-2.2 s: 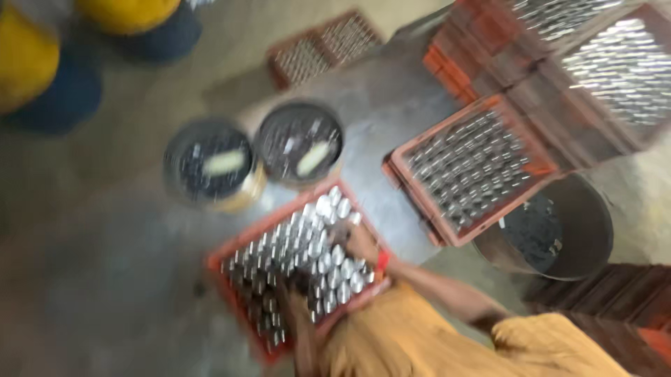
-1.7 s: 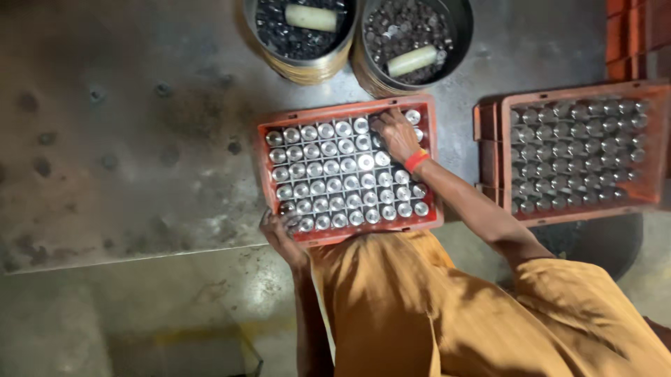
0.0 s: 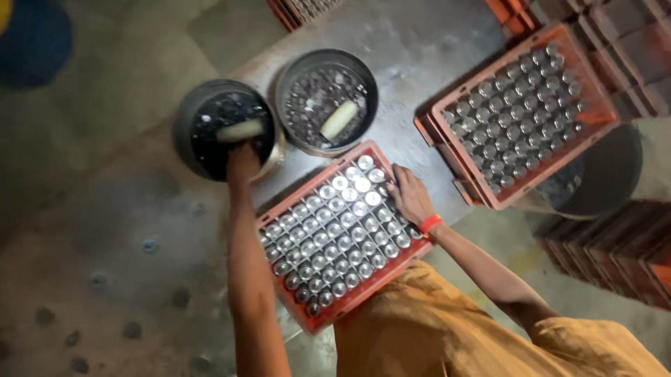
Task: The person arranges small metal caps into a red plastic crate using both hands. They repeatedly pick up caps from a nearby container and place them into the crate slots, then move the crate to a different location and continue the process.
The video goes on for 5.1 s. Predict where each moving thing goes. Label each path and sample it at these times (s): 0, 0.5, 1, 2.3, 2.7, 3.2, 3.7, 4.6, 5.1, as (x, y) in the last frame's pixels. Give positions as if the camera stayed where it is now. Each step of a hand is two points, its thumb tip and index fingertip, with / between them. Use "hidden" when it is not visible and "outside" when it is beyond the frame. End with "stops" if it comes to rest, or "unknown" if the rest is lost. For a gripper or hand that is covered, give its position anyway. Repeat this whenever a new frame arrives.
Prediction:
handful of small dark caps: hidden hidden hidden (352, 255) (373, 251) (365, 259) (365, 252) (377, 252) (369, 262)
right hand: (390, 185)/(395, 165) (394, 187)/(398, 168) (398, 186)/(404, 166) (358, 189)/(351, 187) (374, 233)/(366, 224) (376, 208)/(368, 206) (381, 233)/(369, 218) (386, 246)/(378, 237) (397, 242)/(384, 236)

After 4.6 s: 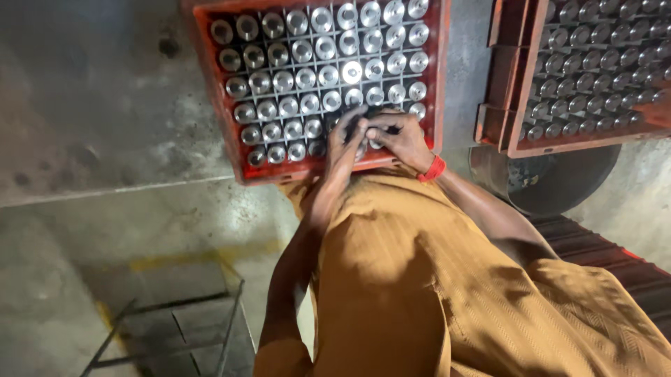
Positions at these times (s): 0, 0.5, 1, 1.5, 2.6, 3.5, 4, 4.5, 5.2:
red plastic crate of metal cylinders: (320, 84) (320, 84) (320, 84) (320, 84) (320, 84) (330, 77) (332, 76) (328, 82) (320, 84)
handful of small dark caps: (353, 132) (339, 138) (354, 138) (353, 138) (365, 152) hidden hidden hidden hidden
left hand: (360, 124)/(359, 113) (331, 117)/(343, 119) (345, 121)/(357, 120) (359, 125)/(367, 119) (366, 129)/(377, 123) outside outside unknown
right hand: (370, 130)/(367, 114) (378, 135)/(370, 120) (399, 127)/(398, 113) (392, 137)/(392, 112) (386, 133)/(384, 118) (425, 70)/(436, 52) (420, 76)/(428, 58) (417, 66)/(424, 50) (383, 124)/(381, 112)

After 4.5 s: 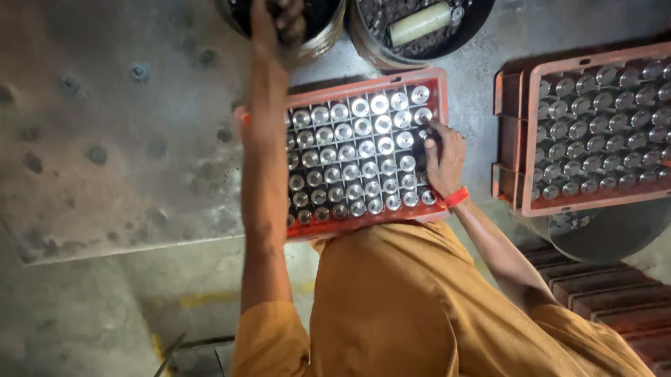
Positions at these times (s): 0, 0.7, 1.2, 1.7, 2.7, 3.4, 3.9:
handful of small dark caps: hidden (383, 211) (369, 201) (389, 194) (386, 203) (390, 208) (364, 199)
right hand: (427, 139)/(433, 124) (400, 188)/(397, 177) (417, 151)/(408, 142) (399, 174)/(394, 166) (417, 180)/(416, 169) (398, 191)/(395, 180) (409, 122)/(403, 111)

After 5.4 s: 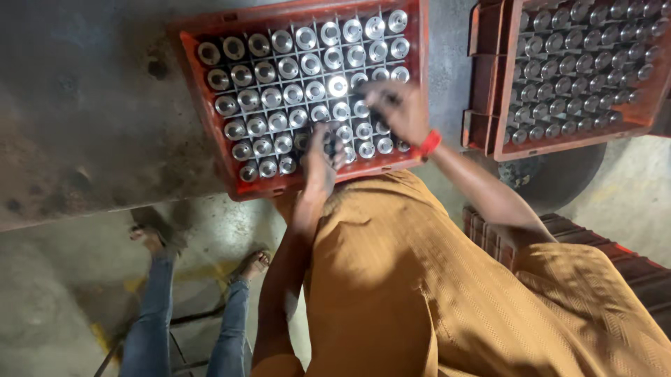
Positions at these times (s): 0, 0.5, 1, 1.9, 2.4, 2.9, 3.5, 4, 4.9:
red plastic crate of metal cylinders: (306, 96) (306, 96) (306, 96) (306, 96) (312, 95) (309, 96) (296, 106) (297, 101) (306, 107)
cream plastic cylindrical tapping tool: hidden hidden hidden hidden hidden (405, 1) (419, 148) (422, 148) (412, 101)
handful of small dark caps: (332, 147) (319, 137) hidden hidden hidden hidden hidden hidden hidden
left hand: (323, 126)/(339, 122) (264, 129)/(320, 96) (282, 123)/(341, 96) (240, 150)/(289, 108) (224, 101)/(207, 105) (219, 96)/(207, 100) (219, 95)/(215, 95) (211, 101)/(199, 103) (198, 108)/(145, 101)
right hand: (367, 100)/(364, 90) (377, 38)/(370, 26) (351, 125)/(354, 115) (402, 19)/(395, 15) unknown

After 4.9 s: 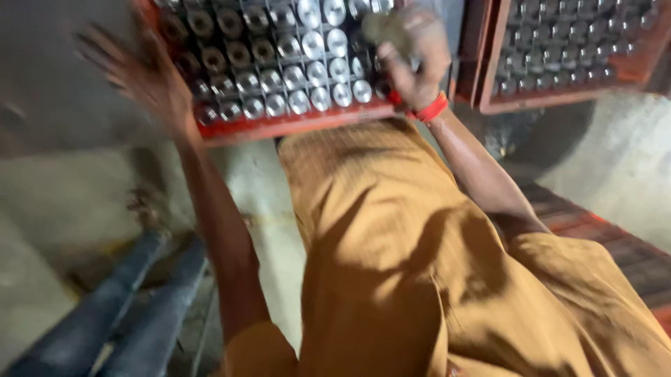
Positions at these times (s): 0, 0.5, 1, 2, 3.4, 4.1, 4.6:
red plastic crate of metal cylinders: (273, 37) (278, 33) (277, 17) (280, 20) stops
cream plastic cylindrical tapping tool: (392, 31) outside outside outside (325, 9) outside outside
left hand: (146, 31)/(79, 18) (145, 23)/(86, 18) (152, 25)/(85, 16) (150, 20)/(85, 14) (161, 19)/(89, 13) (154, 16)/(86, 7) (156, 18)/(91, 9)
right hand: (381, 44)/(402, 17) (393, 10)/outside outside outside (324, 23)/outside outside outside

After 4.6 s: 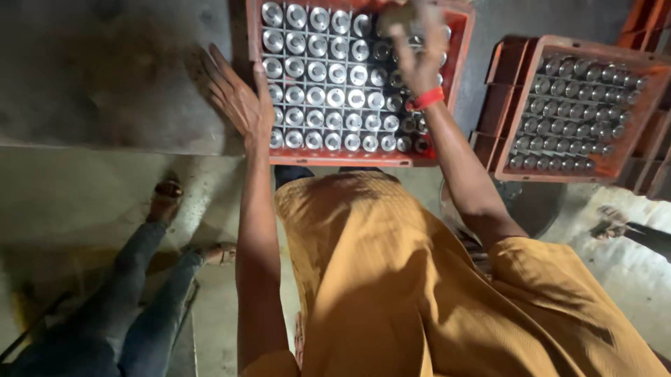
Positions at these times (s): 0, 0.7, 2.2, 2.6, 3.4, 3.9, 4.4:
cream plastic cylindrical tapping tool: (405, 19) (394, 107) (405, 133) (374, 146) (361, 123) (380, 80) (385, 52)
left hand: (257, 60)/(207, 43) (256, 63)/(210, 45) (253, 106)/(224, 97) (255, 106)/(224, 95) (254, 107)/(228, 95) stops
right hand: (402, 20)/outside (391, 116)/(414, 93) (393, 144)/(410, 131) (370, 153)/(376, 140) (352, 135)/(368, 125) (369, 94)/(387, 67) (376, 64)/(400, 31)

